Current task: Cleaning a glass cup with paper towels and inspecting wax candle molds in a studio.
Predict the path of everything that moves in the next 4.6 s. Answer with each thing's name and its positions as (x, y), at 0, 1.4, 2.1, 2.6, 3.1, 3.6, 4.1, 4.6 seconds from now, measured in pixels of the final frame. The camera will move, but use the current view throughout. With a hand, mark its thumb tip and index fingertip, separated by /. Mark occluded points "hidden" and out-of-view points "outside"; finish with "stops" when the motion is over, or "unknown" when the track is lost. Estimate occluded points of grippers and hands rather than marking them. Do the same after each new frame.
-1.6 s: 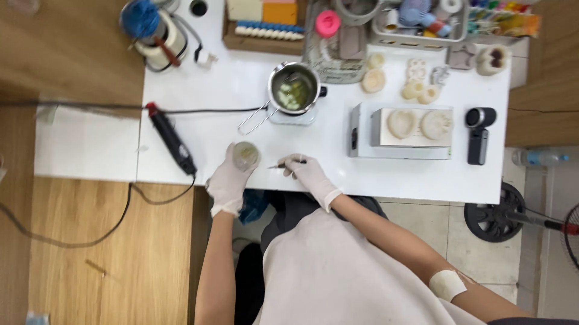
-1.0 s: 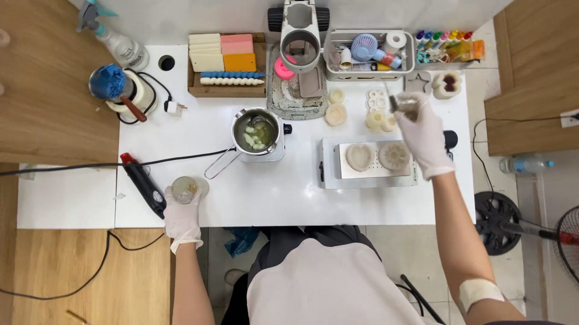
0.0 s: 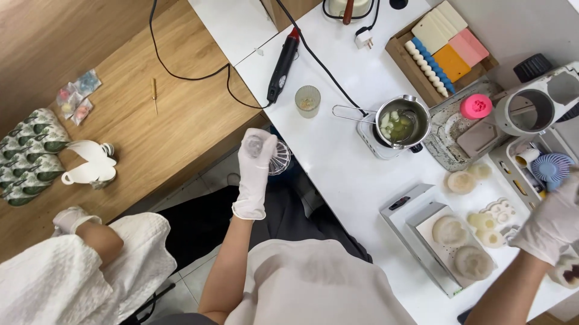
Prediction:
clear glass candle holder: (270, 153) (261, 110) (268, 109) (272, 108) (271, 105) hidden hidden hidden
black heat gun with red nozzle: (283, 66) (243, 31) (248, 55) (251, 61) (253, 60) (253, 54) stops
left hand: (278, 141)/(271, 142) (266, 112)/(261, 103) (276, 101)/(275, 90) (252, 79)/(271, 92) (247, 73)/(270, 89) (265, 88)/(262, 78) (250, 89)/(250, 86) (256, 98)/(252, 76)
right hand: (557, 172)/(555, 161) (237, 12)/outside (234, 48)/(249, 26) (240, 61)/(250, 34) (243, 59)/(252, 33) (242, 66)/(251, 36) (284, 63)/(298, 36) (293, 67)/(305, 46)

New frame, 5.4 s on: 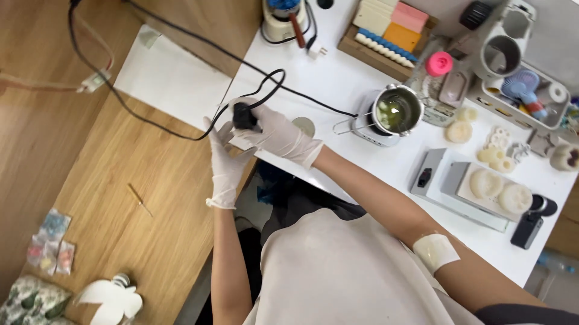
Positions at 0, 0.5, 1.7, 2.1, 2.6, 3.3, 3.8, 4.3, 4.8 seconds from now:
left hand: (251, 146)/(204, 119) (256, 153)/(202, 123) (259, 160)/(206, 129) (259, 159)/(206, 129) (258, 157)/(204, 129) (257, 156)/(204, 126) (256, 156)/(204, 126) (255, 156)/(203, 125) (245, 153)/(201, 123)
right hand: (237, 135)/(234, 107) (237, 135)/(233, 108) (250, 124)/(243, 98) (251, 124)/(243, 99) (250, 125)/(242, 100) (245, 128)/(240, 101) (243, 125)/(238, 97) (239, 126)/(234, 98) (242, 132)/(237, 103)

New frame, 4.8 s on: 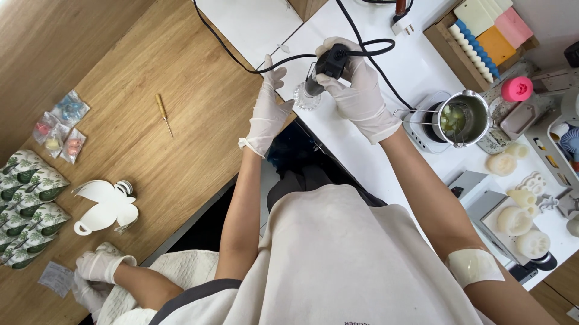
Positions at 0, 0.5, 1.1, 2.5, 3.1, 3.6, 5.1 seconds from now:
black heat gun with red nozzle: (327, 69) (333, 66) (331, 65) (329, 64) (330, 67) (330, 64) (300, 58)
left hand: (295, 106)/(266, 56) (300, 98)/(269, 57) (302, 94)/(271, 55) (294, 97)/(263, 56) (293, 105)/(263, 57) stops
right hand: (318, 78)/(329, 43) (329, 73)/(341, 40) (325, 69)/(338, 34) (322, 69)/(334, 35) (323, 73)/(334, 38) (320, 72)/(331, 38) (288, 78)/(292, 44)

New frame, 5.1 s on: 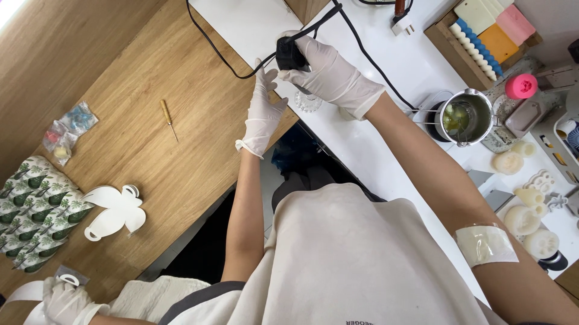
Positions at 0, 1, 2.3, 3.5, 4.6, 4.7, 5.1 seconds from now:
black heat gun with red nozzle: (292, 57) (294, 100) (216, 112) (211, 48) hidden hidden hidden
left hand: (289, 102)/(257, 58) (315, 126)/(283, 94) (199, 109)/(213, 109) (244, 44)/(237, 53) outside outside outside
right hand: (282, 77)/(283, 43) (291, 115)/(285, 85) (319, 164)/(312, 152) (382, 231)/(383, 215) outside outside outside

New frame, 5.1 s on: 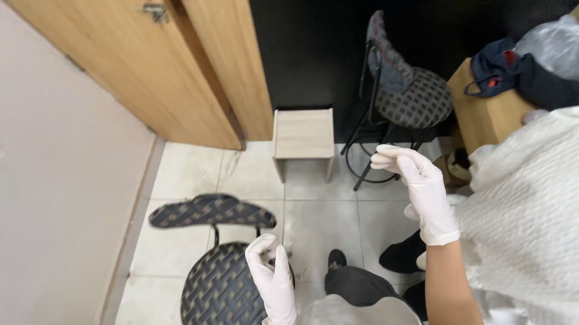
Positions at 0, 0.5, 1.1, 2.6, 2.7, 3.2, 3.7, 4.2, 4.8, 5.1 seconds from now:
white paper towel: hidden hidden hidden hidden hidden hidden hidden hidden (443, 57) outside
left hand: (280, 249)/(269, 240) (333, 111)/(329, 103) (391, 108)/(397, 90) (535, 33)/(560, 14) (520, 46)/(541, 31) (558, 26)/(560, 23) outside outside (451, 63)/(444, 62) (462, 11)/(463, 15)
right hand: (396, 158)/(380, 152) (451, 72)/(437, 70) (530, 128)/(527, 122) (566, 22)/(574, 5) (548, 36)/(555, 23) (575, 25)/(578, 21) outside outside (459, 70)/(451, 67) outside

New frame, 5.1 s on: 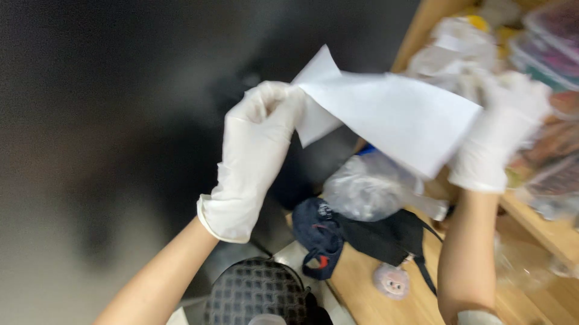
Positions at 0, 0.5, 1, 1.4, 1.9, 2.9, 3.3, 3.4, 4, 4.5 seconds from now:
white paper towel: (389, 113) (347, 132) hidden outside outside outside outside outside outside outside
left hand: (301, 97)/(305, 102) (200, 93)/(208, 119) unknown
right hand: (468, 96)/(469, 80) (473, 139)/(444, 77) unknown

